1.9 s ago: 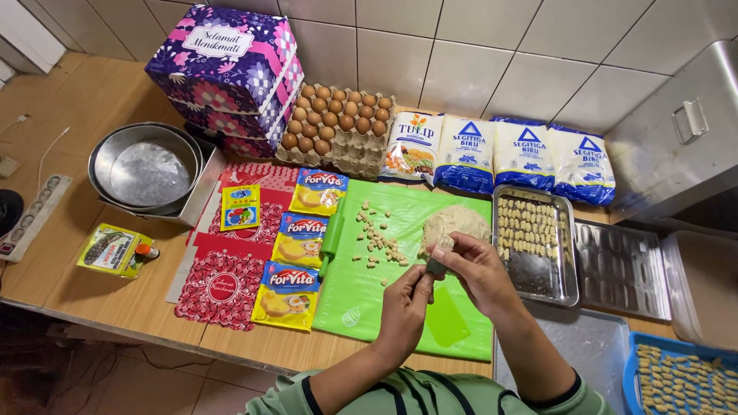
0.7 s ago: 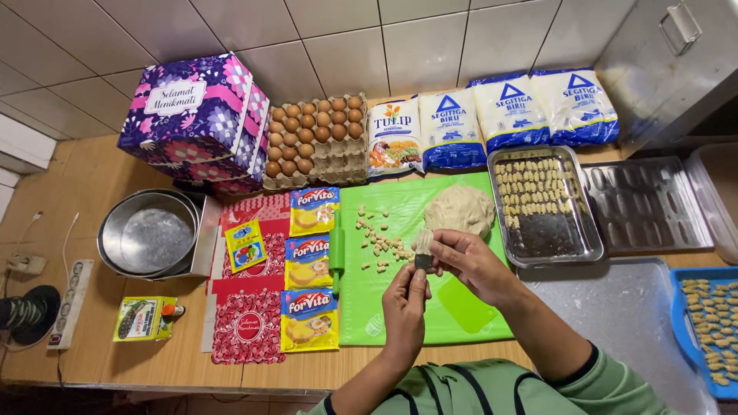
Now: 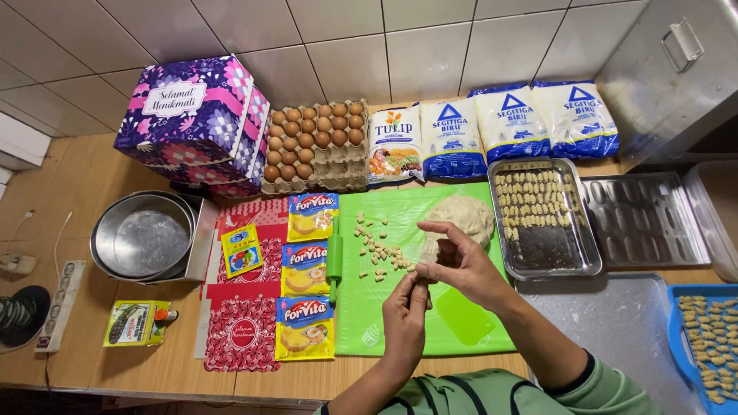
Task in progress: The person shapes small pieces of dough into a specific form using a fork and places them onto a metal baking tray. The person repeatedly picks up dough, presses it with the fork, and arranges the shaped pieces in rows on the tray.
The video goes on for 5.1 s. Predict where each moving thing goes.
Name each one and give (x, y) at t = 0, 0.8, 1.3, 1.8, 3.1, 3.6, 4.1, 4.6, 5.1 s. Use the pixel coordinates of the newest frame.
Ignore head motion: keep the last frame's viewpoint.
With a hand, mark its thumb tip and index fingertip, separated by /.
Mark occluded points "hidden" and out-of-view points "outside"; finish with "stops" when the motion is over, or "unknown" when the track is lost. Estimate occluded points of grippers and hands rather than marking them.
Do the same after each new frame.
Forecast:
metal fork: (424, 266) (430, 274) (431, 274) (428, 277) (428, 276) (431, 273) (436, 270) (450, 269) (492, 264)
small dough piece: (429, 250) (433, 257) (434, 254) (430, 254) (432, 251) (437, 247) (446, 233) (459, 259) (523, 238)
left hand: (425, 281)/(436, 284) (428, 285)/(442, 284) (431, 287)/(443, 286) (428, 288)/(441, 288) (426, 288)/(439, 288) (428, 285)/(440, 288) (433, 283)/(444, 284) (447, 278)/(459, 284) (481, 272)/(491, 269)
right hand: (421, 267)/(416, 227) (431, 260)/(418, 227) (431, 260)/(422, 229) (427, 262)/(419, 238) (439, 239)/(422, 230) (436, 253)/(430, 233) (450, 230)/(443, 224) (455, 267)/(450, 263) (521, 243)/(527, 235)

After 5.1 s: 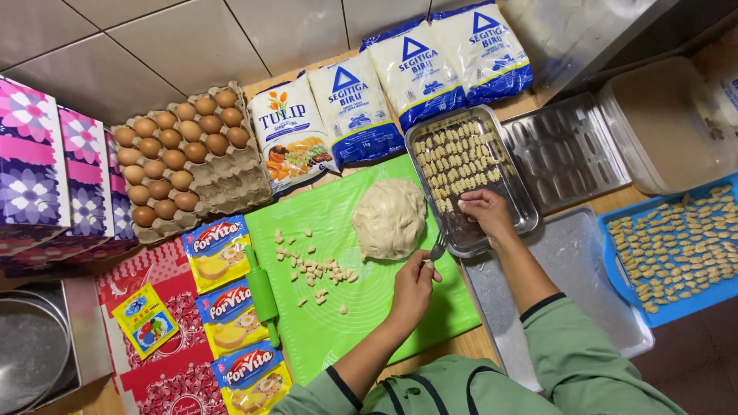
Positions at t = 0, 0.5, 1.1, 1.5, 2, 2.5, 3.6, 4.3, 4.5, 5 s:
metal fork: (437, 251) (429, 262) (396, 287) (336, 290) (326, 294) (345, 293) (367, 328) (368, 326) (367, 325) (367, 320)
small dough piece: hidden hidden hidden hidden hidden (367, 271) (364, 306) (367, 304) (363, 298) (365, 291)
left hand: (428, 264)/(437, 257) (419, 276)/(430, 268) (391, 302)/(401, 295) (337, 306)/(343, 295) (327, 310)/(334, 300) (342, 309)/(353, 299) (366, 348)/(375, 334) (367, 343)/(380, 333) (365, 342)/(380, 331) (367, 334)/(379, 326)
right hand: (459, 207)/(463, 195) (455, 204)/(456, 197) (468, 213)/(458, 191) (394, 255)/(384, 246) (356, 278)/(353, 272) (372, 273)/(363, 264) (368, 311)/(362, 297) (368, 290)/(354, 292) (373, 295)/(358, 285) (364, 297)/(361, 294)

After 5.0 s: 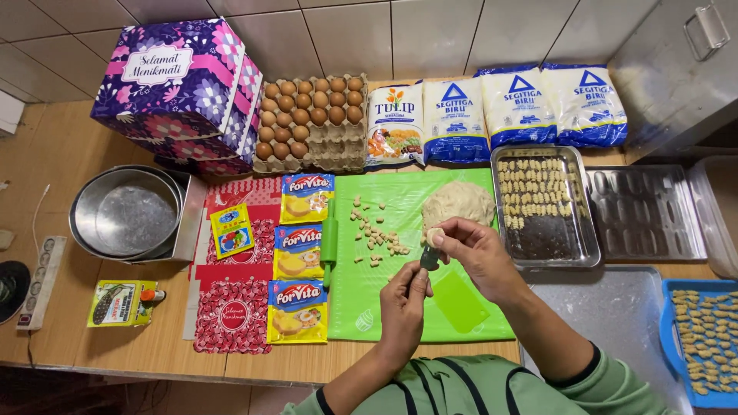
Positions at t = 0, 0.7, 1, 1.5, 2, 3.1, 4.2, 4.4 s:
metal fork: (429, 259) (432, 248) (436, 246) (434, 251) (428, 253) (428, 254) (427, 260) (426, 261)
right hand: (434, 240)/(430, 240) (435, 233)/(437, 225) (440, 229)/(443, 221) (435, 224)/(438, 232) (437, 222)/(433, 237) (435, 236)/(430, 237) (440, 224)/(416, 233) (424, 236)/(418, 248)

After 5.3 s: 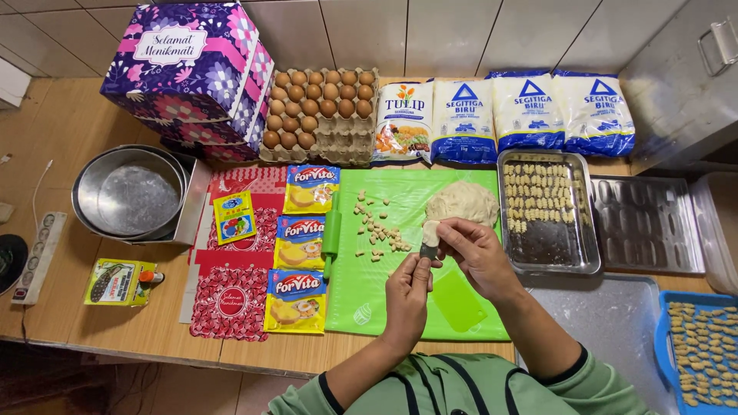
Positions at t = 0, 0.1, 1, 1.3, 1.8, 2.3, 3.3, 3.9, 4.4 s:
right hand: (442, 231)/(431, 231) (448, 223)/(426, 220) (423, 245)/(414, 238) (425, 244)/(423, 242) (431, 240)/(416, 231) (438, 230)/(422, 239) (438, 233)/(420, 228) (427, 240)/(417, 231) (426, 237)/(412, 228)

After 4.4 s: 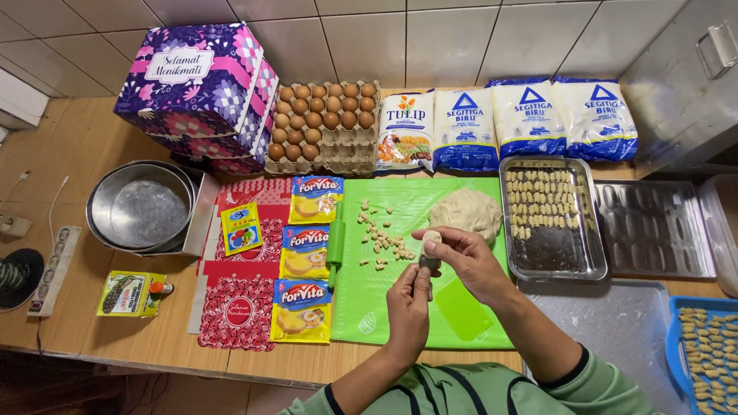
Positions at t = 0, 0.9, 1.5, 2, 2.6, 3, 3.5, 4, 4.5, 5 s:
right hand: (426, 244)/(413, 236) (430, 242)/(413, 232) (431, 236)/(411, 228) (432, 245)/(417, 242) (428, 245)/(418, 240) (427, 258)/(423, 223) (426, 261)/(426, 214) (427, 260)/(428, 210) (436, 234)/(428, 209) (435, 236)/(430, 209)

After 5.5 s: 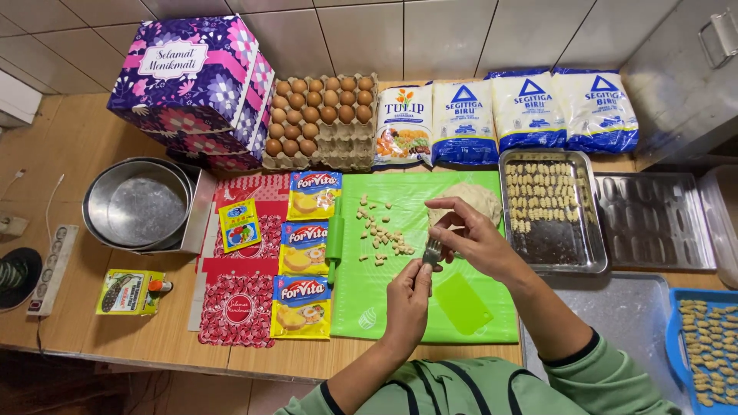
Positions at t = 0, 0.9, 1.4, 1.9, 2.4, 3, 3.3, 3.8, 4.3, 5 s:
metal fork: (431, 255) (432, 255) (434, 255) (435, 256) (437, 255) (439, 253) (440, 251) (458, 251) (477, 247) (503, 255)
small dough piece: (436, 234) (439, 233) (442, 232) (444, 232) (446, 231) (447, 220) (448, 221) (467, 239) (496, 238) (533, 232)
left hand: (429, 266)/(442, 267) (430, 267)/(442, 271) (431, 266)/(443, 271) (432, 267)/(444, 272) (432, 267)/(445, 273) (435, 266)/(446, 272) (437, 262)/(448, 269) (451, 260)/(464, 265) (472, 255)/(482, 260) (496, 261)/(505, 267)
right hand: (433, 232)/(426, 207) (435, 240)/(440, 229) (436, 246)/(431, 222) (441, 233)/(430, 221) (449, 221)/(432, 214) (450, 216)/(441, 212) (452, 224)/(442, 216) (461, 241)/(462, 231) (502, 240)/(502, 238) (534, 233)/(537, 226)

